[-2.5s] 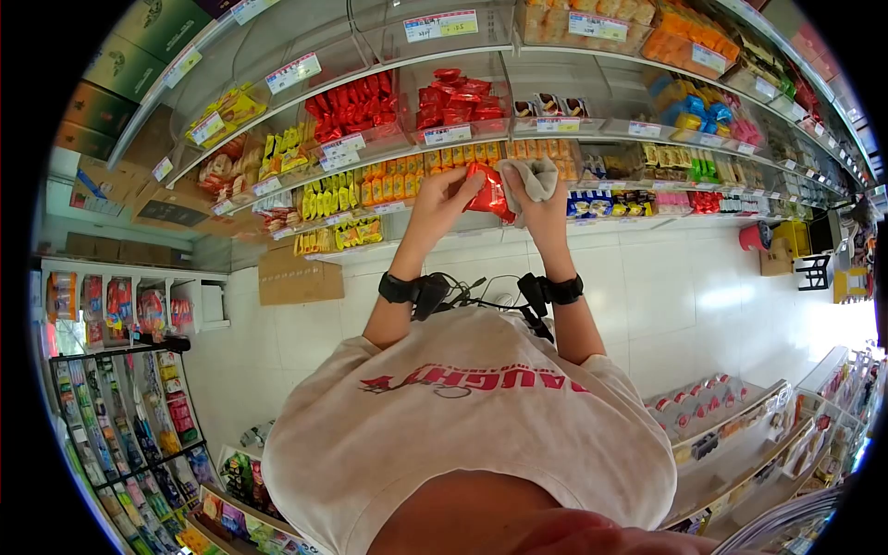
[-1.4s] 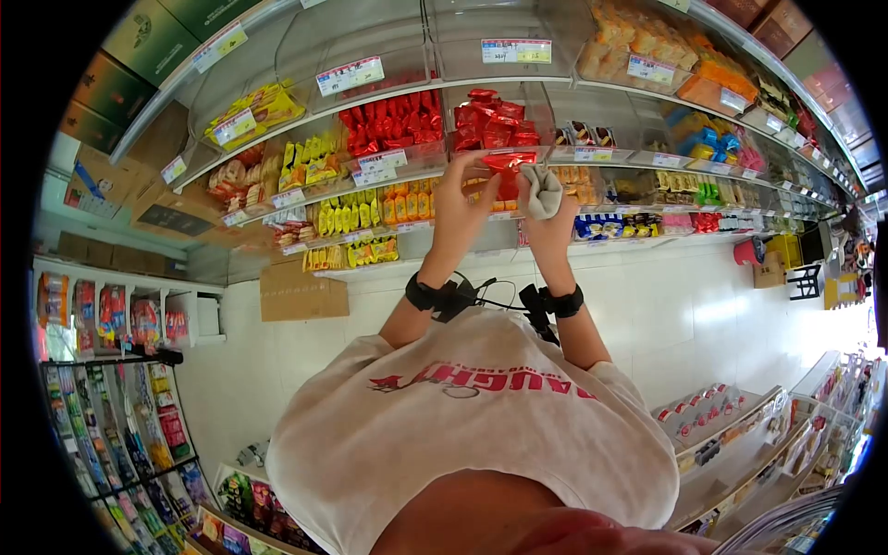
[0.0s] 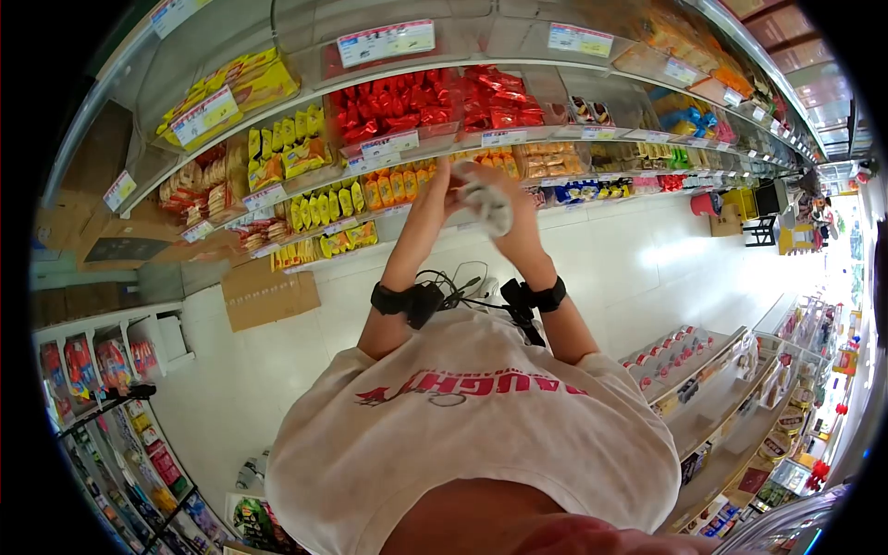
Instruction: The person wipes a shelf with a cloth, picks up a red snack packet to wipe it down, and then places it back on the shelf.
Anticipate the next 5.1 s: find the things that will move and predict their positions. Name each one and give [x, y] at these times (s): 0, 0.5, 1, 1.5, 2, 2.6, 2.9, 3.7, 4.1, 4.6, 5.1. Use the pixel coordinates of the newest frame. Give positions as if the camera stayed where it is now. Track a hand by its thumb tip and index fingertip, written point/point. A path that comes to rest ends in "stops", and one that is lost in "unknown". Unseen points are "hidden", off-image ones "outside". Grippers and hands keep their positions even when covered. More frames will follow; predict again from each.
grey cloth: [487, 204] [441, 212] [507, 157] [541, 127] [545, 112] [522, 94] [423, 89] [410, 132] [402, 93] [408, 134] [451, 122]
red snack packet: [457, 190] [405, 199] [444, 167] [517, 123] [518, 91] hidden hidden hidden hidden hidden hidden
left hand: [443, 158]/[467, 168] [386, 178]/[404, 184] [434, 152]/[440, 160] [524, 130]/[516, 120] [519, 101]/[513, 93] [484, 80]/[488, 80] [390, 88]/[374, 69] [398, 144]/[386, 122] [389, 107]/[373, 69] [398, 151]/[371, 116] [397, 141]/[392, 129]
right hand: [474, 203]/[477, 173] [423, 200]/[422, 198] [492, 149]/[492, 149] [534, 127]/[538, 117] [541, 114]/[546, 92] [514, 97]/[510, 79] [421, 96]/[416, 69] [415, 144]/[410, 110] [398, 90]/[405, 57] [411, 142]/[411, 103] [442, 119]/[446, 100]

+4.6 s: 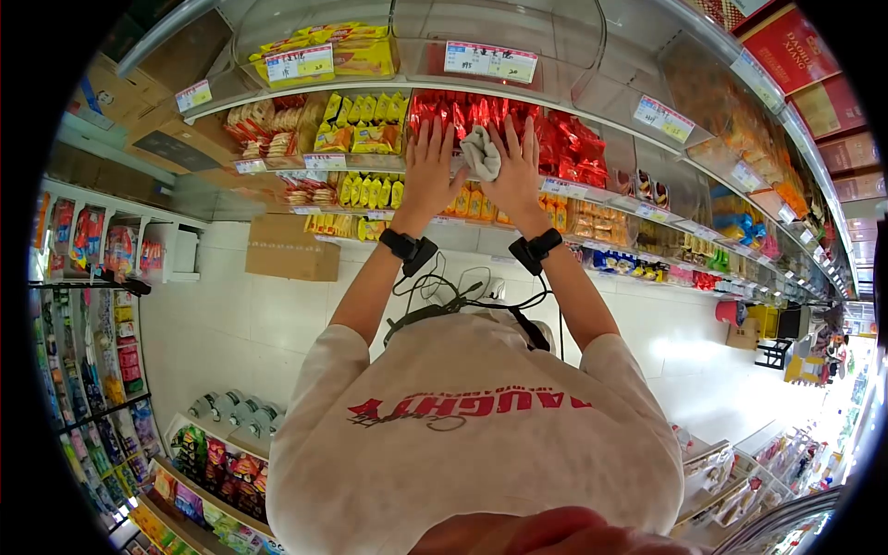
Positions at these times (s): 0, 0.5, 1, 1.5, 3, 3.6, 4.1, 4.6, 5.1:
grey cloth: [480, 154] [523, 158] [532, 165] [526, 169] [526, 167] [477, 195] [490, 213] [517, 230] [569, 221]
red snack packet: hidden hidden hidden hidden [486, 169] [436, 182] [437, 210] [455, 237] [520, 213]
left hand: [465, 166]/[452, 125] [469, 157]/[467, 144] [515, 160]/[520, 147] [511, 142]/[508, 145] [478, 158]/[471, 152] [427, 175]/[422, 160] [436, 200]/[432, 185] [460, 234]/[452, 218] [522, 202]/[502, 185]
right hand: [480, 162]/[493, 127] [517, 152]/[525, 136] [527, 157]/[524, 144] [519, 164]/[518, 151] [508, 159]/[508, 146] [459, 192]/[464, 176] [468, 197]/[472, 181] [493, 216]/[495, 205] [546, 221]/[546, 204]

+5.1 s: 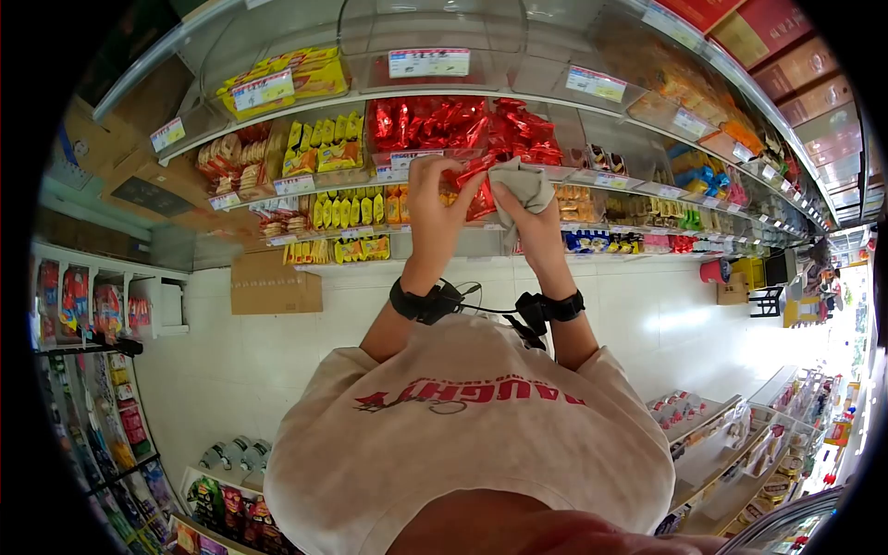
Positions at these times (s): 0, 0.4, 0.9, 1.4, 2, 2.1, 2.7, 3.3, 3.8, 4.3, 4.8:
grey cloth: [522, 186] [575, 194] [592, 196] [600, 181] [572, 184] [574, 184] [474, 192] [484, 194] [578, 199] [606, 207] [632, 226]
red snack packet: [476, 187] [544, 180] [563, 202] [560, 177] [540, 174] [538, 177] [490, 179] [435, 184] [549, 186] [581, 202] [604, 205]
left hand: [476, 177]/[455, 166] [549, 197]/[550, 165] [577, 216]/[577, 192] [555, 196]/[543, 171] [541, 189]/[527, 164] [531, 191]/[518, 164] [459, 192]/[461, 181] [452, 179]/[456, 154] [529, 180]/[527, 180] [585, 197]/[581, 198] [610, 209]/[605, 197]
right hand: [500, 190]/[499, 176] [571, 189]/[554, 176] [583, 191]/[582, 174] [595, 177]/[577, 168] [574, 178]/[564, 169] [567, 177]/[562, 168] [458, 194]/[457, 175] [469, 191]/[473, 169] [565, 202]/[576, 177] [604, 205]/[595, 188] [626, 228]/[618, 212]

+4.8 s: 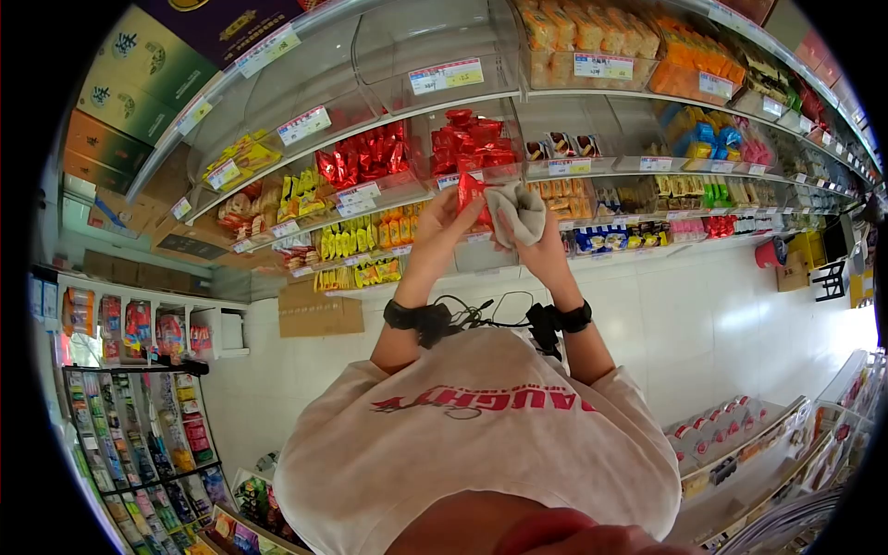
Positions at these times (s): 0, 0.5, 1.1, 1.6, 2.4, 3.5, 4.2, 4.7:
grey cloth: [516, 214] [506, 215] [431, 191] [358, 206] [467, 160] [402, 162] [420, 160] [354, 195]
red snack packet: [473, 198] [464, 209] [399, 208] [355, 231] [444, 161] hidden hidden hidden
red snack packet: hidden hidden hidden hidden hidden hidden [366, 163] [330, 203]
left hand: [476, 201]/[478, 190] [469, 210]/[462, 189] [405, 220]/[396, 194] [361, 232]/[364, 212] [443, 171]/[441, 170] [391, 165]/[386, 152] [354, 173]/[355, 162] [326, 212]/[326, 203]
right hand: [500, 218]/[499, 202] [487, 216]/[487, 205] [409, 191]/[421, 179] [348, 213]/[353, 199] [456, 161]/[460, 153] [392, 166]/[392, 154] [406, 157]/[419, 146] [338, 194]/[346, 193]

